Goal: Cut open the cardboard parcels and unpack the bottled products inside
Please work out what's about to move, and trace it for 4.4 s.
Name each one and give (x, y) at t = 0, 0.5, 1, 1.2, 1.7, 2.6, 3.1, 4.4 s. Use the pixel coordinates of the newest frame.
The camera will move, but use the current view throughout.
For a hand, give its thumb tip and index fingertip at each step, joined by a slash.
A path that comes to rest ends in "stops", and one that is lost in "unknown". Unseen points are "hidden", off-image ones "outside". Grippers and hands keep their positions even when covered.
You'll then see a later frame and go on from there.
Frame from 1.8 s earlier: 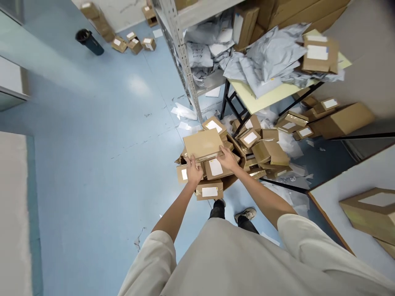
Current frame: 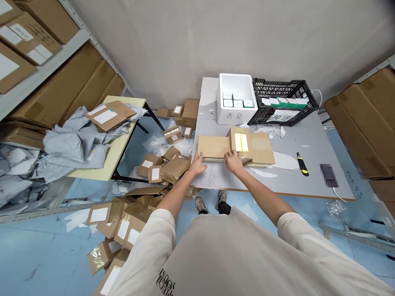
plain cardboard parcel: (214, 148) (214, 146) (206, 147) (206, 146) stops
cardboard parcel with yellow tape: (240, 144) (240, 144) (240, 144) (240, 144) (240, 144) (235, 143) (227, 142) (226, 145)
taped cardboard parcel with white label: (262, 150) (262, 150) (262, 150) (262, 150) (262, 150) (262, 150) (262, 150) (252, 150)
left hand: (205, 165)/(202, 153) (211, 151)/(210, 142) (204, 161)/(204, 152) (202, 162)/(204, 152) (199, 158)/(200, 149) (242, 154)/(236, 145) (223, 153)/(218, 147) (250, 157)/(251, 151)
right hand: (228, 161)/(224, 157) (226, 156)/(222, 154) (219, 148)/(216, 144) (215, 152)/(214, 151) (213, 153)/(211, 151) (250, 148)/(246, 141) (233, 150)/(232, 140) (264, 154)/(263, 147)

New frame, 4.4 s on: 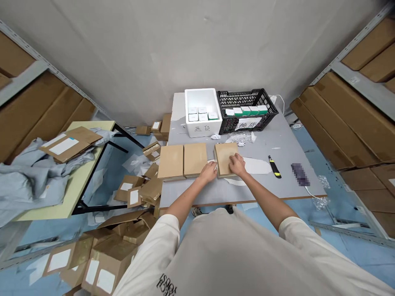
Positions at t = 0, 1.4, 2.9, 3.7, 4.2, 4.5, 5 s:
taped cardboard parcel with white label: (226, 159) (253, 163) (250, 166) (250, 161) (250, 161) (251, 162) (249, 164)
left hand: (216, 170)/(217, 164) (251, 178)/(251, 169) (243, 165)/(238, 156) (243, 159)/(237, 156) (243, 160)/(236, 155) (245, 161)/(235, 151) (243, 164)/(232, 161)
right hand: (231, 164)/(230, 157) (265, 168)/(263, 162) (268, 163)/(266, 158) (270, 157)/(271, 157) (269, 158)/(268, 153) (271, 159)/(271, 149) (268, 163)/(270, 162)

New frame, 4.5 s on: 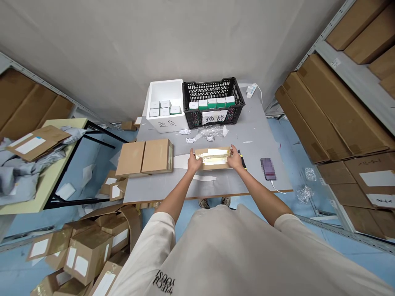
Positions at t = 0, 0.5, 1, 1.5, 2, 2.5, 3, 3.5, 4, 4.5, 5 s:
taped cardboard parcel with white label: (213, 158) (212, 160) (212, 160) (215, 152) (217, 157) (216, 157) (200, 153) (218, 152) (217, 151) (201, 150) (201, 155)
left hand: (201, 157)/(193, 148) (200, 161)/(192, 157) (201, 163)/(194, 155) (201, 151)/(194, 148) (202, 159)/(197, 156) (204, 160)/(203, 154) (203, 160)/(203, 153) (207, 159)/(208, 152) (207, 159)/(208, 152) (206, 156)/(201, 149) (189, 159)/(186, 153)
right hand: (228, 156)/(231, 144) (226, 160)/(231, 158) (226, 161)/(228, 151) (229, 151)/(234, 148) (231, 157)/(233, 157) (232, 156)/(232, 156) (213, 156)/(217, 153) (228, 153)/(230, 148) (230, 153)/(230, 149) (217, 151)/(213, 153) (215, 160)/(216, 157)

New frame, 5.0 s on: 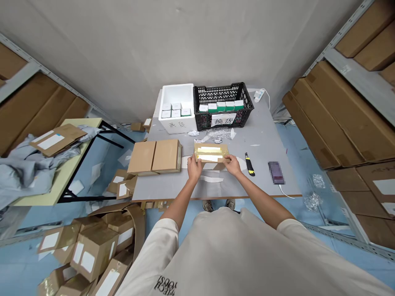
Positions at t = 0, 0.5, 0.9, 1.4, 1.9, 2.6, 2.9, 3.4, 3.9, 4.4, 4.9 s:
taped cardboard parcel with white label: (211, 155) (224, 158) (226, 158) (228, 157) (227, 158) (226, 160) (223, 160) (222, 159) (223, 160) stops
black and yellow utility knife: (249, 164) (249, 164) (249, 164) (258, 159) (260, 159) (227, 153) (217, 156) (213, 156) (223, 157) (241, 156) (260, 156)
left hand: (200, 159)/(196, 153) (213, 164)/(209, 158) (219, 166)/(220, 161) (222, 166)/(222, 161) (221, 167)/(222, 161) (217, 172)/(220, 162) stops
right hand: (225, 162)/(225, 158) (238, 166)/(239, 160) (246, 166)/(244, 163) (249, 169)/(252, 165) (252, 167)/(254, 164) (231, 155)/(228, 153) (223, 157)/(221, 157) (222, 157)/(220, 156) (228, 158)/(227, 157) (243, 157)/(241, 157) (258, 158)/(255, 156)

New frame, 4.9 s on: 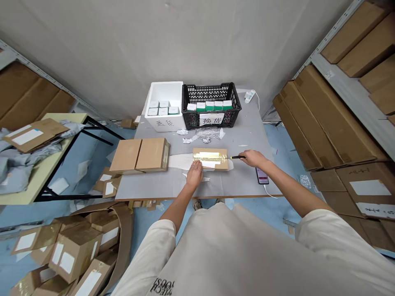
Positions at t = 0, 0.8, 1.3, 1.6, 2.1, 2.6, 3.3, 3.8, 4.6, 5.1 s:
black and yellow utility knife: (238, 157) (245, 158) (238, 157) (236, 156) (242, 164) (242, 166) (246, 165) (239, 164) (237, 161) (241, 152)
left hand: (200, 172)/(203, 162) (214, 167)/(216, 159) (214, 169)/(216, 159) (214, 169)/(216, 159) (214, 170)/(215, 159) (214, 169)/(216, 159) (218, 164)/(217, 152) (216, 158)/(216, 150) stops
right hand: (241, 159)/(239, 157) (248, 160)/(245, 159) (243, 157)/(239, 157) (242, 156)/(237, 156) (242, 164)/(239, 165) (243, 167)/(238, 167) (245, 165)/(246, 164) (240, 167)/(237, 162) (238, 164)/(235, 158) (242, 156)/(242, 150)

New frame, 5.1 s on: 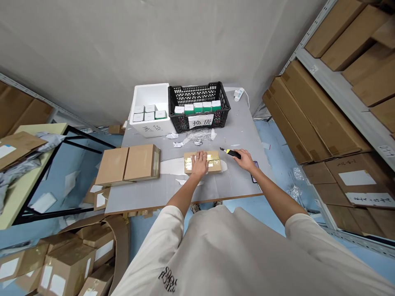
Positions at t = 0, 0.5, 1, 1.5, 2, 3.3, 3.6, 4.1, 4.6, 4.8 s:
taped cardboard parcel with white label: (202, 161) (202, 162) (201, 162) (202, 163) (200, 162) (194, 169) stops
black and yellow utility knife: (233, 153) (212, 153) (212, 156) (217, 158) (218, 156) (218, 160) (223, 165) (222, 167) (226, 169) (226, 165)
left hand: (208, 161)/(208, 152) (203, 172)/(200, 162) (194, 167)/(192, 161) (206, 165)/(201, 157) (201, 180)/(208, 161) (204, 177)/(207, 166) (204, 177)/(206, 166) (204, 176)/(207, 166) (204, 175)/(207, 162) (202, 167)/(203, 159)
right hand: (234, 157)/(233, 151) (213, 157)/(212, 152) (213, 161)/(213, 158) (216, 162)/(217, 160) (217, 157)/(219, 158) (221, 162)/(219, 162) (223, 167)/(224, 167) (222, 169)/(222, 170) (222, 169)/(223, 170) (224, 166)/(225, 166)

